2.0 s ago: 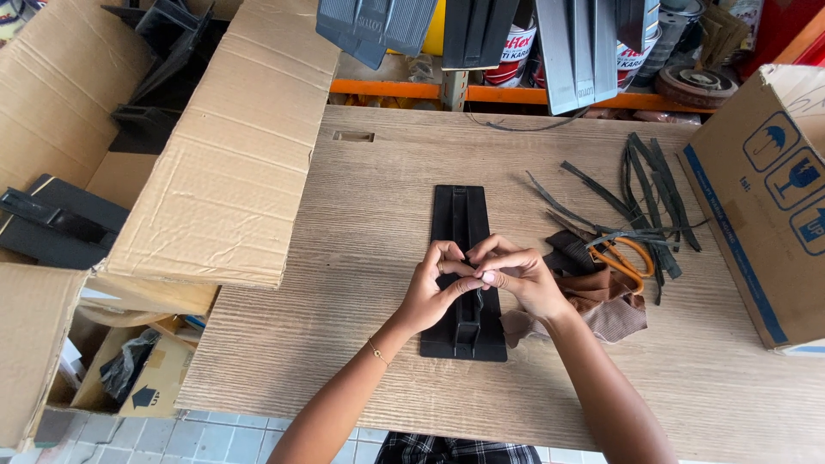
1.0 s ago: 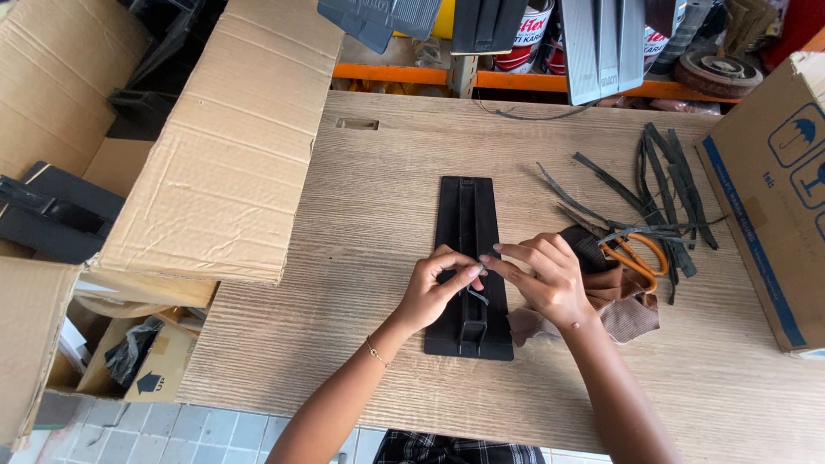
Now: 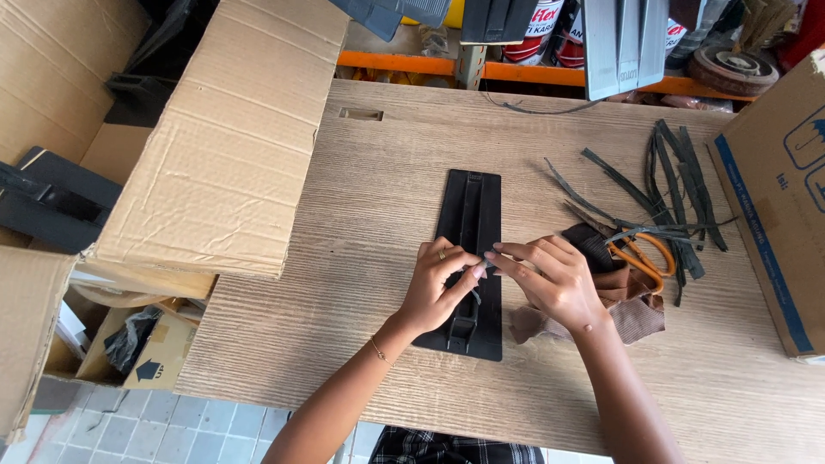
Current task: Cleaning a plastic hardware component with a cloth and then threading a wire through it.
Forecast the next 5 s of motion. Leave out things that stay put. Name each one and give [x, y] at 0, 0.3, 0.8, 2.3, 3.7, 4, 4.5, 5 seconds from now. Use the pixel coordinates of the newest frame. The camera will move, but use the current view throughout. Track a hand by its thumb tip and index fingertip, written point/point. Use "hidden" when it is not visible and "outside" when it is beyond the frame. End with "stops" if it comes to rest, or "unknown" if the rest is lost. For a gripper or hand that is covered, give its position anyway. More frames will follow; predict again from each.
thin dark tie strip: [485, 267] [494, 277] [489, 268] [470, 285] [469, 284] [465, 281] [460, 276] [463, 272]
left hand: [481, 268]/[485, 274] [490, 285]/[491, 285] [481, 275]/[481, 273] [470, 270]/[465, 273] [468, 277]/[463, 283] [466, 271]/[455, 277] [461, 257]/[456, 270] [462, 260]/[457, 273]
right hand: [499, 264]/[493, 262] [502, 269]/[503, 276] [536, 248]/[532, 284] [469, 304]/[465, 307] [458, 301]/[464, 264] [463, 302]/[462, 271] [458, 291]/[459, 287] [457, 289]/[473, 261]

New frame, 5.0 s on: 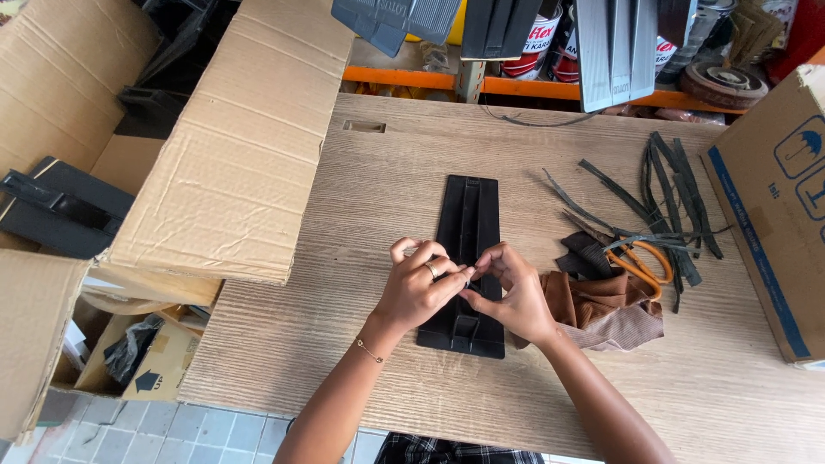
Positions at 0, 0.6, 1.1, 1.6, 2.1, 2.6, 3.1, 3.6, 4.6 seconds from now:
thin dark tie strip: [469, 278] [467, 278] [470, 279] [477, 294] [475, 297] [477, 303] [477, 287] [474, 269] [481, 281]
left hand: [469, 266]/[464, 279] [462, 270]/[462, 268] [467, 275]/[468, 279] [476, 288]/[471, 294] [478, 292]/[472, 297] [478, 298]/[478, 301] [476, 278]/[470, 281] [470, 268]/[469, 269] [477, 278]/[477, 285]
right hand: [463, 296]/[479, 268] [470, 289]/[473, 283] [466, 294]/[476, 273] [463, 300]/[478, 307] [464, 308]/[477, 304] [474, 304]/[464, 307] [480, 288]/[497, 272] [484, 274]/[495, 297] [480, 290]/[477, 276]

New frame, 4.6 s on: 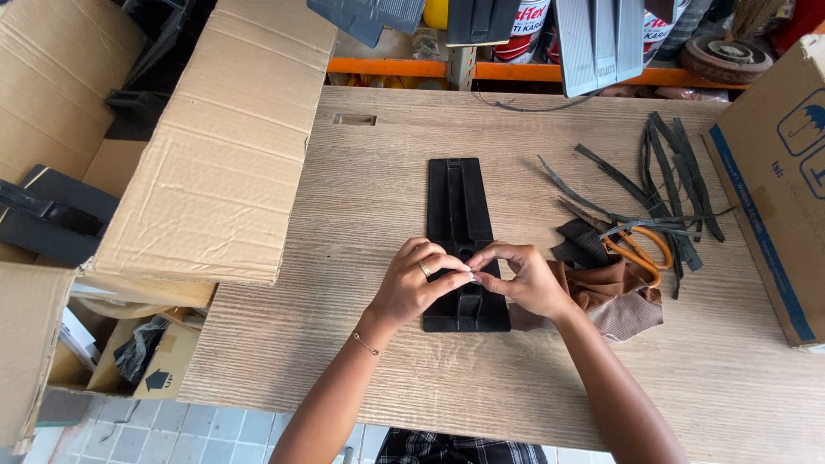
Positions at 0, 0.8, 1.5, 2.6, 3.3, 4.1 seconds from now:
thin dark tie strip: [472, 273] [466, 262] [466, 260] [474, 266] [475, 264] [463, 259]
left hand: [466, 270]/[467, 278] [461, 261]/[463, 259] [465, 258]/[465, 252] [466, 262]/[466, 255] [469, 262]/[464, 248] [465, 270]/[453, 254]
right hand: [472, 282]/[469, 268] [470, 258]/[495, 272] [475, 268]/[484, 265] [472, 269]/[473, 290] [477, 264]/[473, 262] [475, 263]/[473, 266]

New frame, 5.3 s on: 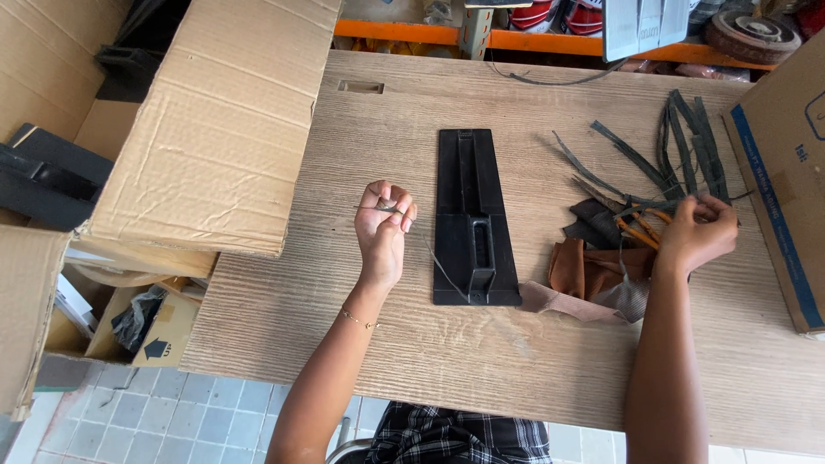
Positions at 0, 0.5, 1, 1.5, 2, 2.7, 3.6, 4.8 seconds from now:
thin dark tie strip: [402, 222] [466, 228] [488, 233] [481, 243] [481, 241] [461, 225] [482, 241] [481, 235]
dark strip offcut with pale tip: [657, 217] [631, 239] stops
left hand: [400, 212]/[388, 203] [467, 233]/[446, 218] [460, 241]/[460, 250] [458, 248]/[463, 248] [456, 243]/[461, 238] [454, 224]/[455, 220] [479, 246]/[470, 236] [476, 237]/[469, 230]
right hand: [696, 202]/[704, 196] [484, 244]/[484, 226] [526, 233]/[523, 225] [492, 243]/[485, 240] [495, 244]/[488, 237] [509, 247]/[484, 240] [476, 250]/[476, 246] [477, 246]/[476, 247]

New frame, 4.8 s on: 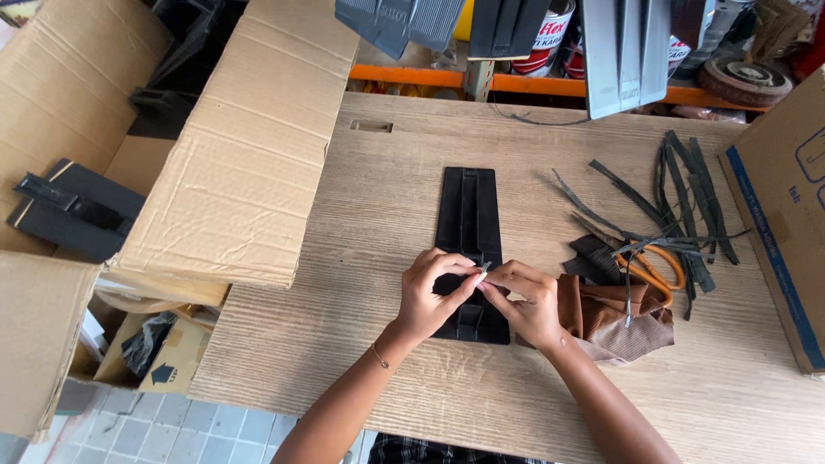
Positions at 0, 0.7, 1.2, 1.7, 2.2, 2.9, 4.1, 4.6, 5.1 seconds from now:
thin dark tie strip: [483, 271] [486, 268] [487, 254] [488, 261] [483, 264] [492, 245] [484, 248] [487, 250] [492, 247]
left hand: [479, 273]/[472, 266] [483, 271]/[476, 260] [490, 262]/[482, 247] [494, 259]/[482, 228] [490, 253]/[488, 219] [484, 247]/[485, 218] [479, 302]/[475, 240] [489, 281]/[495, 241] [497, 258]/[499, 248]
right hand: [480, 281]/[479, 282] [495, 274]/[491, 265] [488, 257]/[488, 250] [492, 248]/[492, 232] [494, 269]/[495, 247] [500, 242]/[501, 234] [488, 251]/[488, 242] [491, 252]/[496, 239] [491, 244]/[489, 232]

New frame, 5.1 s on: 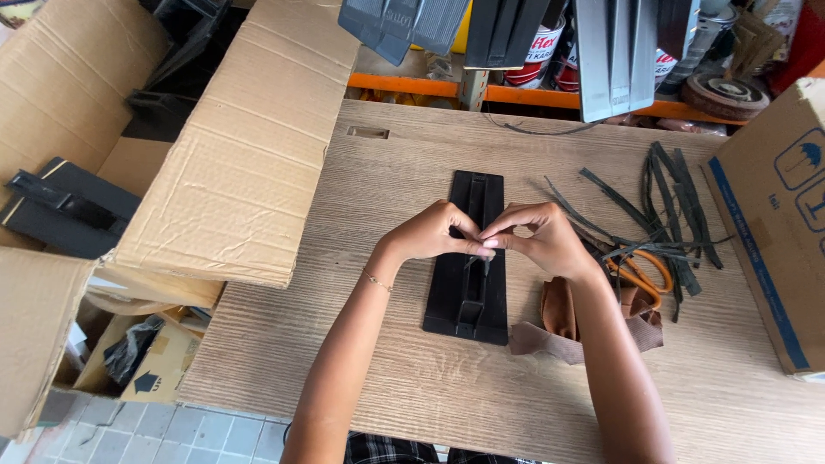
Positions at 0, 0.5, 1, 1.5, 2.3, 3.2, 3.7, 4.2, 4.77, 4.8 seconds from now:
thin dark tie strip: [485, 250] [485, 253] [485, 254] [483, 249] [473, 250] [484, 252] [486, 247] [488, 262] [502, 261] [502, 259]
left hand: [489, 261]/[492, 252] [488, 265]/[493, 262] [490, 272]/[489, 257] [490, 247]/[489, 239] [483, 252]/[488, 252] [487, 249]/[481, 250] [485, 238]/[477, 246] [483, 260]/[485, 254] [495, 267]/[491, 264] [494, 267]/[490, 264]
right hand: [484, 247]/[482, 235] [494, 252]/[488, 245] [485, 239]/[494, 243] [488, 233]/[515, 252] [484, 234]/[485, 230] [501, 240]/[508, 249] [496, 246]/[498, 236] [490, 260]/[491, 263] [514, 268]/[510, 269] [515, 267]/[509, 268]

